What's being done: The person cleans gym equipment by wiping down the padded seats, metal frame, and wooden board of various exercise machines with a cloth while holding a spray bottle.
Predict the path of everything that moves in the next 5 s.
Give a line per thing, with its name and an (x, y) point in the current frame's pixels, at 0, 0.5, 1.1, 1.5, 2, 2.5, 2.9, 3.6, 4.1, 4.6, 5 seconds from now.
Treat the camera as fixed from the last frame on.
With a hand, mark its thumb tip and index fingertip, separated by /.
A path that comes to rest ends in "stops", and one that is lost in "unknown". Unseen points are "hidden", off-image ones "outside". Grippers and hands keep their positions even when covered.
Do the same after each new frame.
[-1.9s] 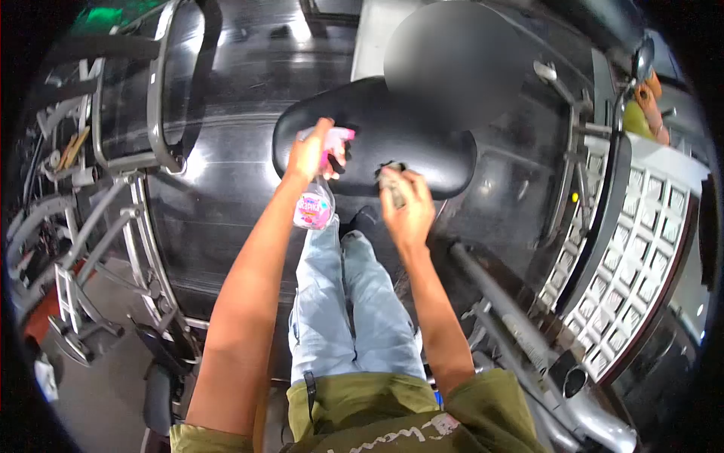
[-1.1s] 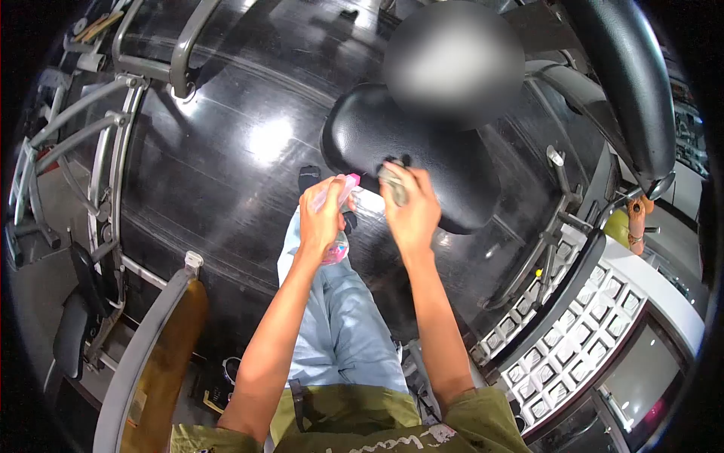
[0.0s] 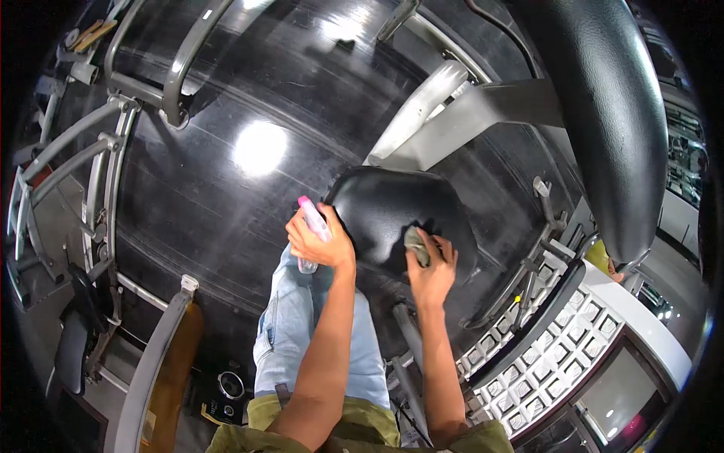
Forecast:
clear spray bottle with pink nozzle: (311, 232) (311, 231) (309, 233) (309, 234) (310, 234) (309, 234) (310, 233) (311, 242) (311, 267) (314, 279) (308, 287)
olive-beige cleaning cloth: (416, 245) (425, 227) (428, 201) (388, 170) (379, 162) (402, 194) (371, 192) (384, 237) (336, 228) (338, 209) (319, 224)
left hand: (322, 201)/(305, 207) (318, 208)/(306, 207) (316, 208)/(303, 206) (317, 208)/(302, 207) (319, 208)/(304, 206) (319, 209)/(304, 207) (321, 206)/(305, 205) (324, 219)/(307, 216) (313, 253)/(309, 249) (319, 267)/(314, 264) (313, 275)/(308, 271)
right hand: (414, 249)/(421, 229) (421, 233)/(422, 212) (426, 206)/(420, 188) (382, 174)/(379, 160) (362, 165)/(366, 157) (396, 199)/(390, 184) (369, 198)/(360, 181) (389, 242)/(376, 227) (340, 231)/(324, 216) (334, 213)/(325, 197) (315, 228)/(314, 210)

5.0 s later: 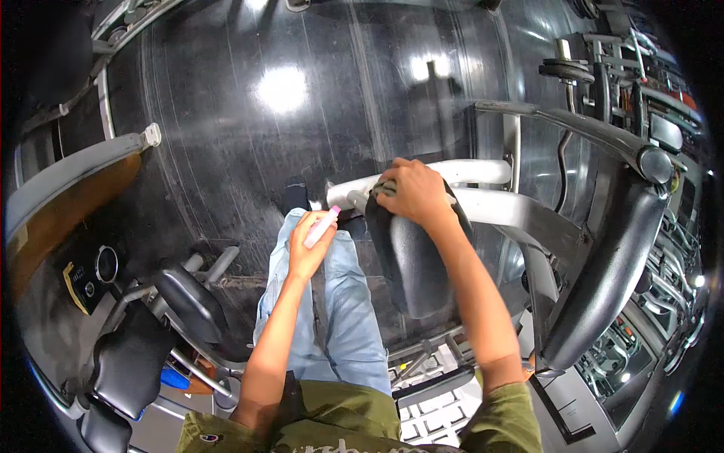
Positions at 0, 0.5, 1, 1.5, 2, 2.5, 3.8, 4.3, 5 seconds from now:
clear spray bottle with pink nozzle: (319, 229) (304, 230) (292, 233) (303, 236) (323, 257) (304, 376) hidden hidden hidden
olive-beige cleaning cloth: (387, 187) (378, 184) (427, 236) (447, 164) (456, 202) (413, 308) hidden hidden hidden
left hand: (334, 222)/(332, 215) (319, 224)/(316, 218) (306, 227)/(305, 222) (316, 232)/(315, 224) (338, 251)/(337, 245) (336, 365)/(324, 357) unknown
right hand: (384, 187)/(390, 173) (380, 190)/(386, 180) (380, 244)/(380, 239) (438, 160)/(454, 158) (448, 201)/(456, 190) (425, 285)/(418, 264) unknown

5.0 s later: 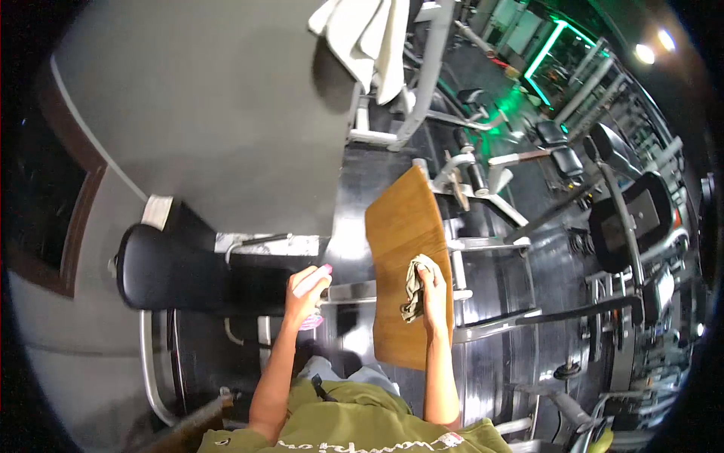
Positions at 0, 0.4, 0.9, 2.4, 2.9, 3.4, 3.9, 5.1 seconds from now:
clear spray bottle with pink nozzle: (311, 297) (351, 241) (362, 216) (360, 164) (362, 157) (364, 160) (360, 164) (380, 179)
olive-beige cleaning cloth: (416, 288) (429, 238) (434, 214) (411, 188) (407, 178) (409, 174) (412, 184) (415, 227)
left hand: (326, 276)/(325, 282) (372, 225)/(371, 232) (383, 203)/(384, 202) (385, 163)/(378, 166) (382, 159)/(379, 164) (382, 163)/(379, 168) (381, 165)/(377, 171) (399, 185)/(394, 187)
right hand: (423, 264)/(420, 256) (424, 223)/(432, 212) (427, 202)/(435, 191) (408, 186)/(421, 186) (402, 182)/(412, 173) (404, 180)/(416, 171) (407, 187)/(419, 178) (411, 227)/(425, 222)

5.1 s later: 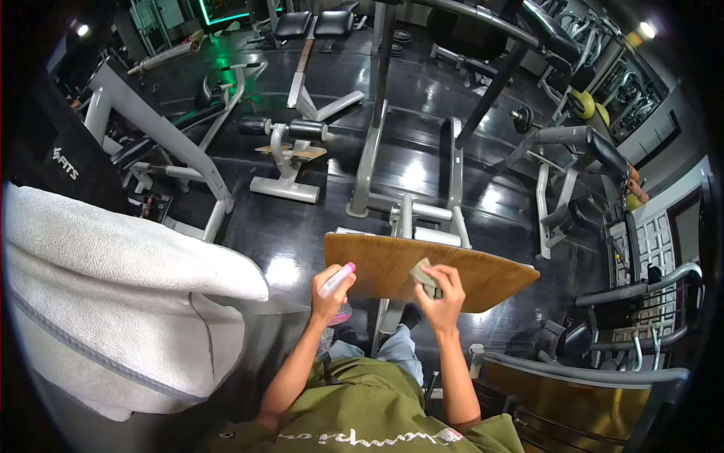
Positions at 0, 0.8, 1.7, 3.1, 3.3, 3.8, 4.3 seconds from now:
clear spray bottle with pink nozzle: (336, 293) (322, 300) (326, 302) (332, 304) (340, 290) (376, 254) (390, 255)
olive-beige cleaning cloth: (425, 279) (397, 259) (401, 257) (381, 256) (398, 262) (409, 263) (422, 262)
left hand: (352, 273)/(351, 279) (337, 283)/(334, 290) (341, 287)/(340, 291) (348, 287)/(347, 291) (354, 273)/(355, 275) (395, 235)/(402, 228) (410, 241)/(411, 245)
right hand: (421, 282)/(425, 267) (393, 262)/(399, 249) (396, 262)/(401, 246) (378, 262)/(383, 247) (395, 268)/(401, 253) (405, 266)/(413, 252) (415, 266)/(426, 249)

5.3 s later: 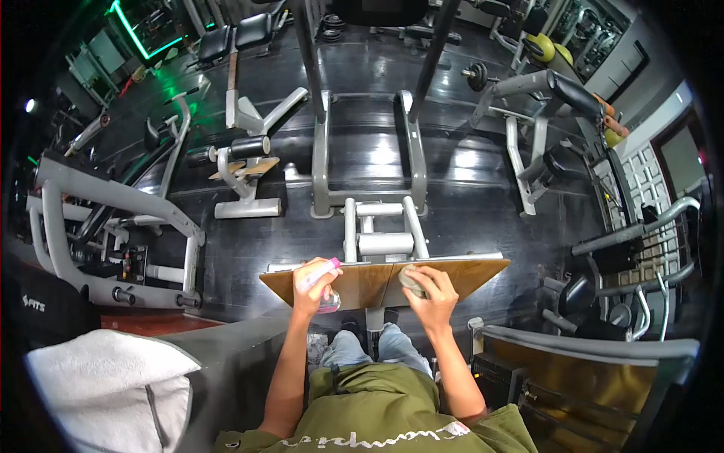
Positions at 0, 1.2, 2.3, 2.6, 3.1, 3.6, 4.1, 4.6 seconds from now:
clear spray bottle with pink nozzle: (322, 285) (324, 282) (324, 285) (323, 286) (328, 287) (370, 282) stops
olive-beige cleaning cloth: (412, 281) (419, 281) (405, 283) (409, 280) (429, 278) (433, 279) (431, 281) (413, 280)
left hand: (332, 270)/(338, 271) (341, 275)/(346, 270) (340, 277)/(344, 272) (339, 276)/(343, 272) (342, 269)/(345, 268) (393, 261)/(390, 261) (390, 257)/(389, 262) (388, 256)/(387, 261)
right hand: (407, 286)/(410, 270) (415, 274)/(424, 268) (398, 284)/(407, 271) (401, 276)/(413, 266) (422, 279)/(430, 265) (428, 279)/(432, 267) (427, 283)/(429, 270) (406, 283)/(413, 269)

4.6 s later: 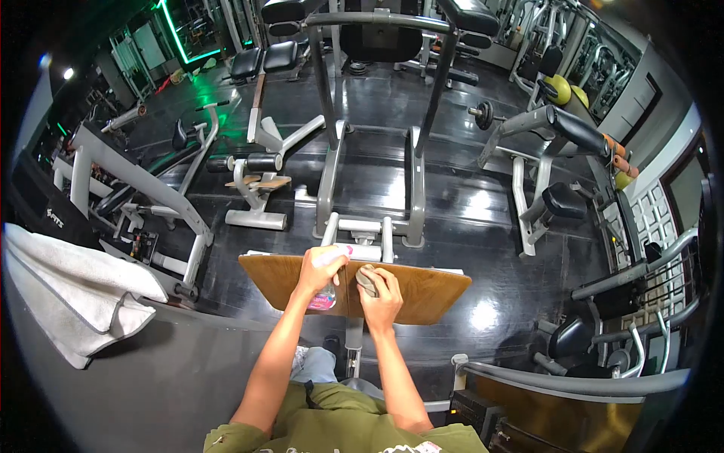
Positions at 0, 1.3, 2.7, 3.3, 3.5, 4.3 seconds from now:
olive-beige cleaning cloth: (366, 281) (431, 291) (432, 288) (444, 301) (431, 316) (422, 305)
right hand: (361, 284)/(366, 270) (425, 289)/(434, 280) (431, 279)/(442, 275) (456, 285)/(463, 284) (448, 298)/(453, 298) (433, 291)/(440, 291)

